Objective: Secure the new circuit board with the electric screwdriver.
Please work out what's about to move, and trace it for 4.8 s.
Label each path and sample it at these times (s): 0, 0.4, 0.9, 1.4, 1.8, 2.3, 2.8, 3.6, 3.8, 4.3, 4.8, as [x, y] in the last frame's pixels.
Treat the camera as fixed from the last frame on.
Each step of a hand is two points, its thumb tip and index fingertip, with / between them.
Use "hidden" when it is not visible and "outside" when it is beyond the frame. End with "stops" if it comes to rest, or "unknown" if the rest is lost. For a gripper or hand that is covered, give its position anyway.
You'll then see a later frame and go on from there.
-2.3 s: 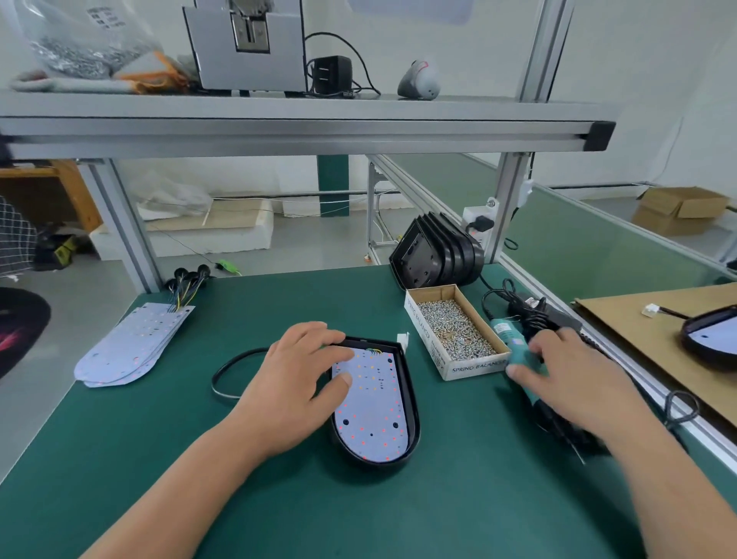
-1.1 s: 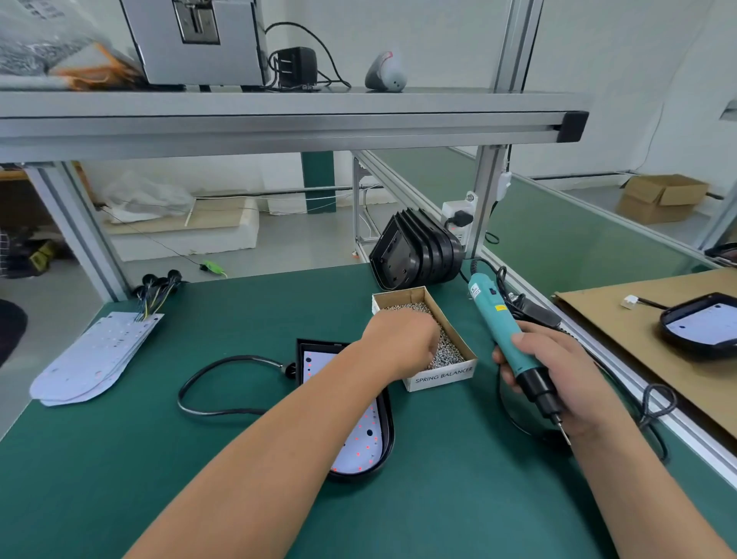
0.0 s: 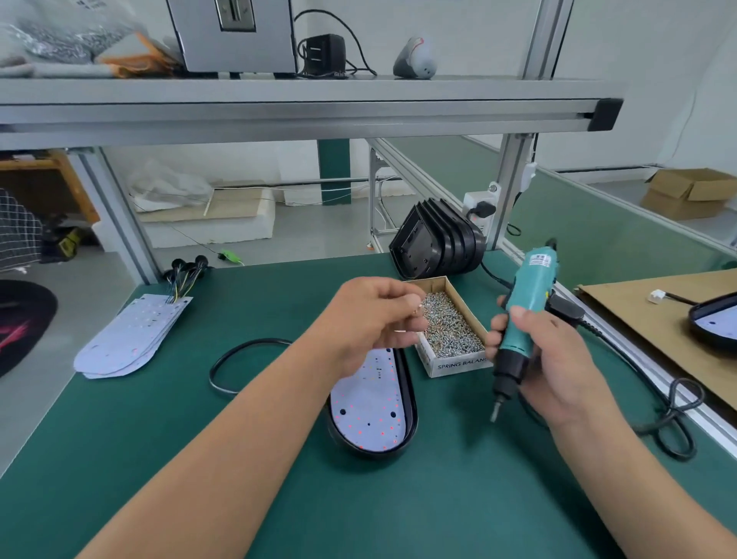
teal electric screwdriver: [524, 319] [474, 288] [476, 290] [479, 288] [479, 289] [476, 285] [467, 304] [436, 310] [429, 311] [407, 305] [421, 306]
small silver screw: hidden hidden [354, 364] [368, 373] [370, 374] [366, 375] [366, 373] [369, 416] [364, 420] stops
left hand: [416, 302]/[421, 301] [360, 330]/[369, 325] [348, 366]/[355, 364] [361, 384]/[361, 371] [361, 383]/[361, 372] [353, 378]/[355, 368] [354, 371]/[366, 359] [329, 388]/[317, 389] [330, 387]/[322, 388] [330, 387]/[312, 384] [331, 387]/[313, 386]
right hand: [505, 311]/[495, 301] [465, 256]/[454, 266] [455, 260]/[455, 265] [451, 266]/[457, 266] [452, 267]/[456, 266] [450, 260]/[447, 268] [452, 270]/[447, 280] [403, 299]/[409, 300] [394, 304]/[400, 300] [358, 334]/[360, 321] [374, 330]/[369, 312]

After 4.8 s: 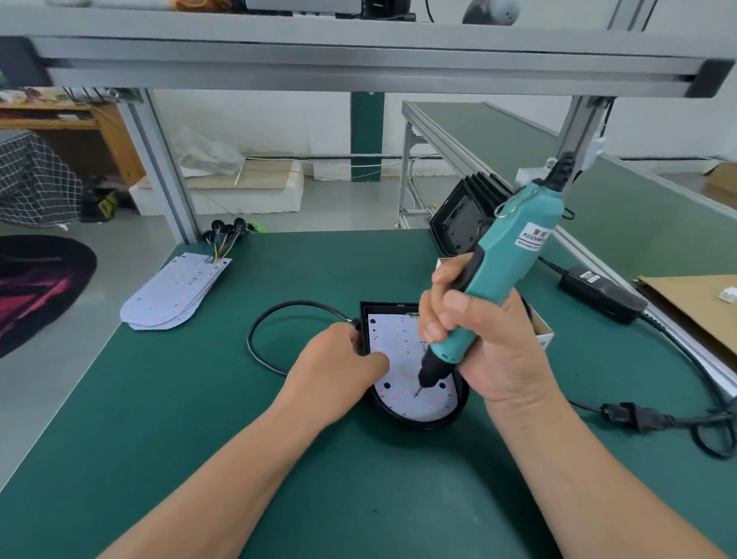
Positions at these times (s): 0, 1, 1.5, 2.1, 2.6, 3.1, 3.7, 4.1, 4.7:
teal electric screwdriver: [493, 277] [525, 284] [528, 282] [534, 280] [548, 276] [537, 278] [536, 275] [525, 280] [550, 275]
small silver screw: hidden hidden hidden hidden hidden [414, 352] [414, 348] [413, 345] [425, 334]
left hand: [374, 358]/[353, 356] [354, 307]/[360, 315] [344, 310]/[355, 301] [382, 320]/[383, 331] [399, 348]/[407, 339] [403, 356]/[415, 351] [398, 353]/[406, 345] [397, 350]/[405, 341] [356, 314]/[366, 325]
right hand: [436, 300]/[432, 280] [503, 251]/[502, 256] [502, 252]/[502, 256] [513, 247]/[511, 250] [534, 239]/[529, 244] [518, 240]/[515, 246] [515, 238]/[509, 242] [512, 243]/[499, 251] [538, 237]/[527, 247]

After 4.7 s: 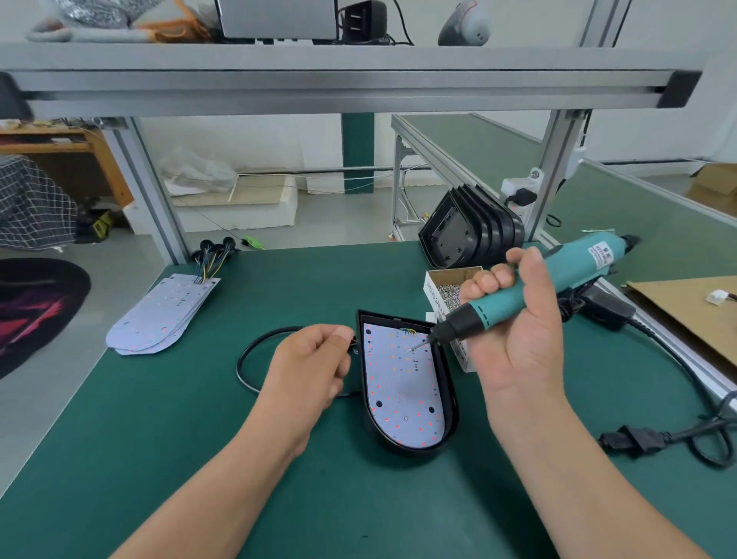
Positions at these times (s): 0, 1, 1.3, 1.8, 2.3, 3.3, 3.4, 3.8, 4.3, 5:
teal electric screwdriver: [532, 287] [524, 279] [526, 276] [526, 278] [514, 279] [520, 287] [520, 288] [514, 289] [514, 278] [503, 281]
small silver screw: [411, 350] [425, 346] [425, 347] [426, 353] [423, 357] [397, 360] [396, 361] [394, 366] [392, 374] [389, 381]
left hand: [343, 332]/[353, 342] [367, 384]/[353, 381] [367, 384]/[350, 385] [366, 384]/[350, 384] [366, 383]/[354, 382] [401, 365]/[398, 362] [399, 365]/[398, 367] [396, 372]/[391, 380] [391, 378]/[388, 383] [387, 378]/[381, 387]
right hand: [518, 250]/[508, 260] [489, 259]/[498, 263] [484, 257]/[493, 263] [486, 261]/[494, 265] [472, 263]/[482, 267] [493, 254]/[495, 264] [493, 253]/[495, 264] [486, 256]/[487, 265] [465, 265]/[469, 265] [450, 270]/[456, 271]

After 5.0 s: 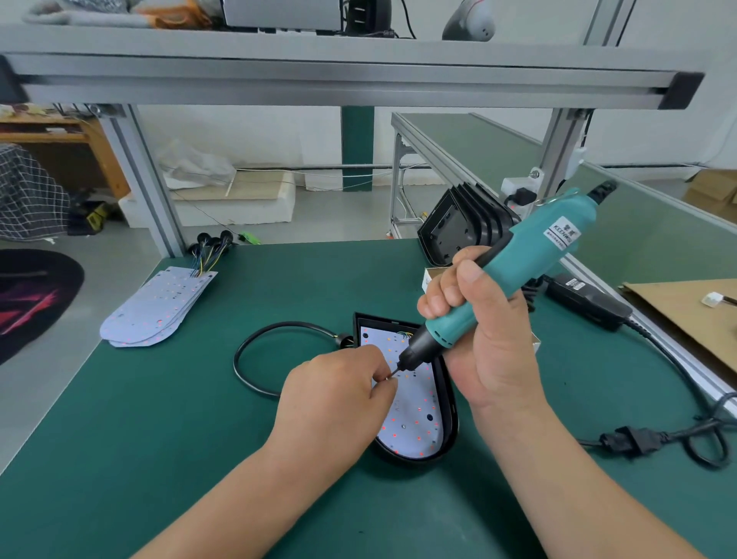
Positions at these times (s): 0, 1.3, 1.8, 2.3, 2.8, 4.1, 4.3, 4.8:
teal electric screwdriver: [504, 278] [528, 281] [518, 278] [504, 270] [502, 265] [531, 277] [538, 275] [518, 281]
small silver screw: [388, 377] [428, 353] [425, 355] [426, 356] [427, 353] hidden hidden hidden
left hand: [385, 374]/[379, 383] [369, 369]/[367, 358] [366, 377]/[369, 361] [366, 378]/[366, 363] [367, 380]/[370, 357] [373, 348]/[386, 344] [375, 360]/[379, 349] [383, 366]/[389, 356]
right hand: [451, 266]/[458, 267] [491, 261]/[499, 266] [474, 263]/[485, 267] [456, 266]/[463, 262] [462, 260]/[455, 249] [529, 236]/[508, 248] [538, 235]/[516, 246] [509, 244]/[493, 252]

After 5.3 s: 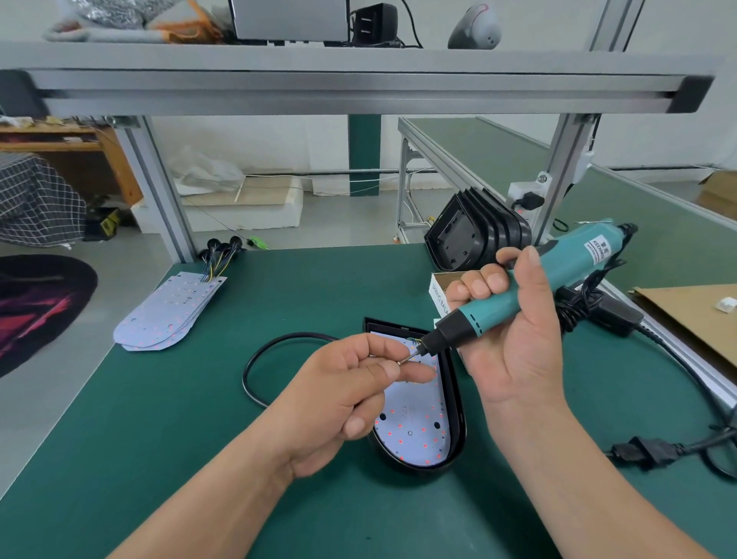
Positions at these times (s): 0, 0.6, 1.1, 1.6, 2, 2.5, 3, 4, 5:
teal electric screwdriver: [525, 288] [522, 287] [512, 289] [521, 290] [511, 289] [485, 285] [473, 279] [469, 272] [592, 342]
black casing with white circuit board and cable: [413, 395] [413, 395] [413, 395] [413, 395] [412, 396] [419, 417] [421, 417] [417, 416] [423, 417]
small silver screw: [401, 362] [399, 361] [400, 361] [401, 356] [399, 357] [386, 365] [382, 366] [377, 363] hidden
left hand: [390, 372]/[398, 363] [391, 371]/[394, 360] [382, 366]/[392, 358] [341, 322]/[341, 316] [379, 384]/[376, 376] [384, 400]/[382, 380] [384, 398]/[382, 377] [379, 398]/[380, 384] [531, 300]/[521, 282]
right hand: [515, 250]/[500, 260] [514, 249]/[493, 258] [507, 253]/[487, 261] [525, 252]/[500, 262] [488, 257]/[484, 265] [454, 263]/[459, 271] [427, 267]/[434, 271] [423, 280]/[406, 261] [564, 333]/[562, 324]

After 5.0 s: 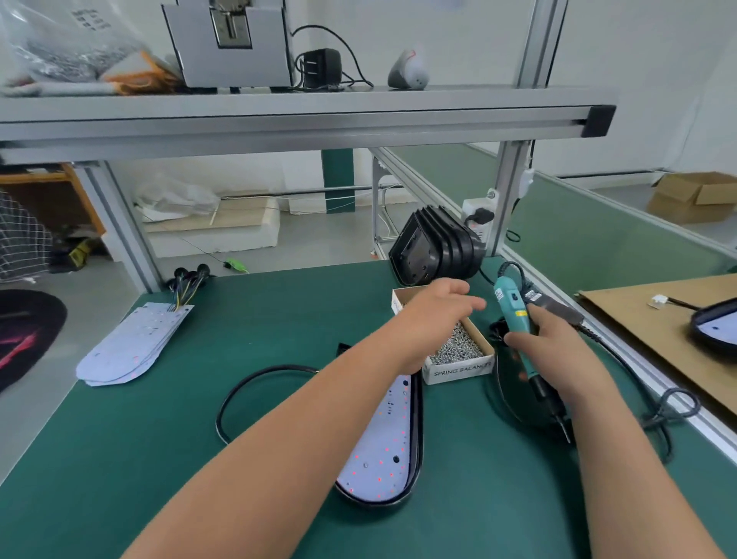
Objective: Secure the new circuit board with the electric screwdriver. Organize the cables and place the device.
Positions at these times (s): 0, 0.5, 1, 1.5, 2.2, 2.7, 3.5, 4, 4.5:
black casing with white circuit board and cable: [383, 429] [383, 434] [351, 423] [318, 410] [342, 437] [351, 448] stops
left hand: [474, 311]/[467, 294] [438, 385]/[379, 362] [379, 383]/[366, 373] [268, 334]/[279, 346] [293, 372]/[300, 358] [297, 379]/[321, 371] [359, 378]/[348, 358] [340, 360]/[346, 352] [338, 368]/[349, 354]
right hand: [510, 339]/[508, 331] [513, 341]/[520, 338] [447, 326]/[435, 296] [346, 376]/[337, 333] [355, 341]/[361, 329] [354, 356]/[341, 353] [332, 329]/[334, 352] [324, 330]/[311, 336] [322, 336]/[314, 348]

